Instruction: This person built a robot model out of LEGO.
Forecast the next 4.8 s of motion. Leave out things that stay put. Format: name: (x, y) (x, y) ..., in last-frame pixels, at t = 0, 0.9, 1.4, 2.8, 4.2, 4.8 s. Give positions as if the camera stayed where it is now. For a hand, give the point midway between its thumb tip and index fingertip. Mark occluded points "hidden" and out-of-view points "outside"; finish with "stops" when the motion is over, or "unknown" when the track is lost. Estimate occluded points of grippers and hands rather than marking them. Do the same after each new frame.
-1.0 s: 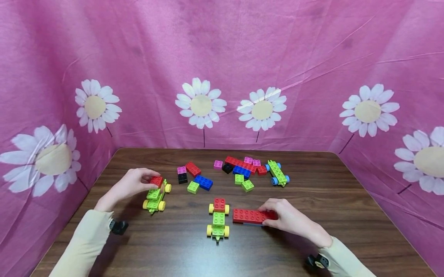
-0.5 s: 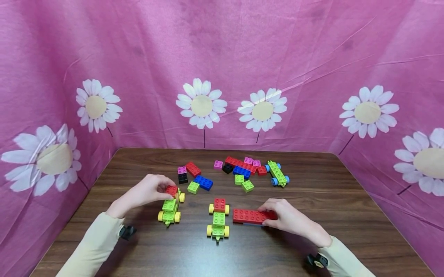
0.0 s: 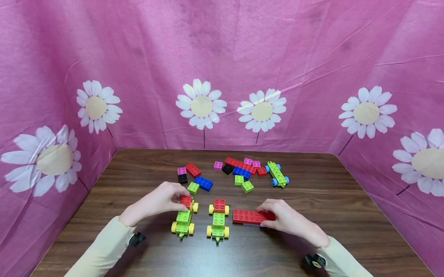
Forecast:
green LEGO car with yellow wheels and red brick: (185, 216) (199, 220) (202, 220) (197, 220) (212, 215) (213, 215)
green LEGO car with yellow wheels and red brick: (219, 220) (221, 221) (224, 221) (224, 221) (236, 217) (237, 217)
long red LEGO brick with blue underside: (254, 218) (258, 210) (249, 190) (209, 199) (223, 194) (224, 195)
left hand: (192, 207) (206, 211) (208, 211) (199, 209) (213, 203) (215, 201)
right hand: (263, 221) (268, 214) (259, 195) (218, 203) (232, 197) (233, 199)

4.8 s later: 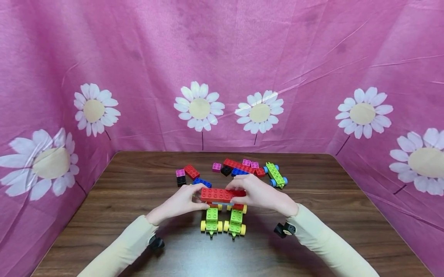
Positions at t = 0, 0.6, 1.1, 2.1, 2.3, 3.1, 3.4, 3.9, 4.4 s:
right hand: (232, 200) (233, 200) (241, 202) (241, 201) (243, 200) (245, 201) (245, 201) (246, 201) (249, 200)

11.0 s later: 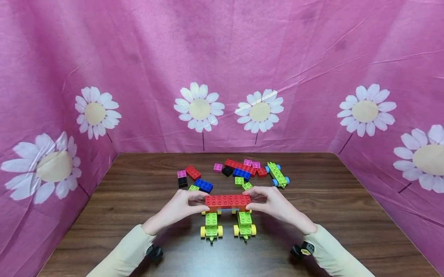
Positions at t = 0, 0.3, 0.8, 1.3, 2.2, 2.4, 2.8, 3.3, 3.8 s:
left hand: (214, 205) (215, 205) (215, 207) (217, 209) (191, 188) (184, 183) (182, 183) (184, 187) (185, 186)

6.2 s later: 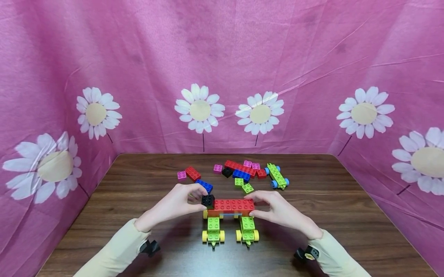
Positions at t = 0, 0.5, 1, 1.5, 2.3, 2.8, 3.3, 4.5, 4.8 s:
right hand: (252, 209) (246, 208) (239, 209) (239, 210) (239, 210) (239, 209) (238, 209) (241, 199) (240, 177)

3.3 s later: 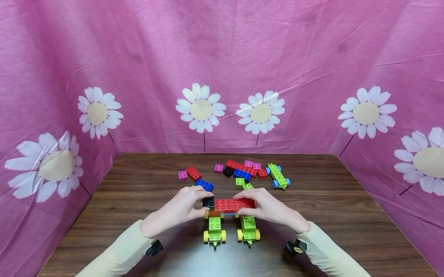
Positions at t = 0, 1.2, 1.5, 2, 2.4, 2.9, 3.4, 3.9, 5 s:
black square LEGO brick: (228, 172) (228, 172) (228, 172) (228, 172) (227, 171) (226, 180) (228, 178) (238, 178) (250, 198)
right hand: (239, 209) (241, 199) (241, 177) (233, 169) (231, 172) (230, 181) (231, 180) (242, 181) (256, 201)

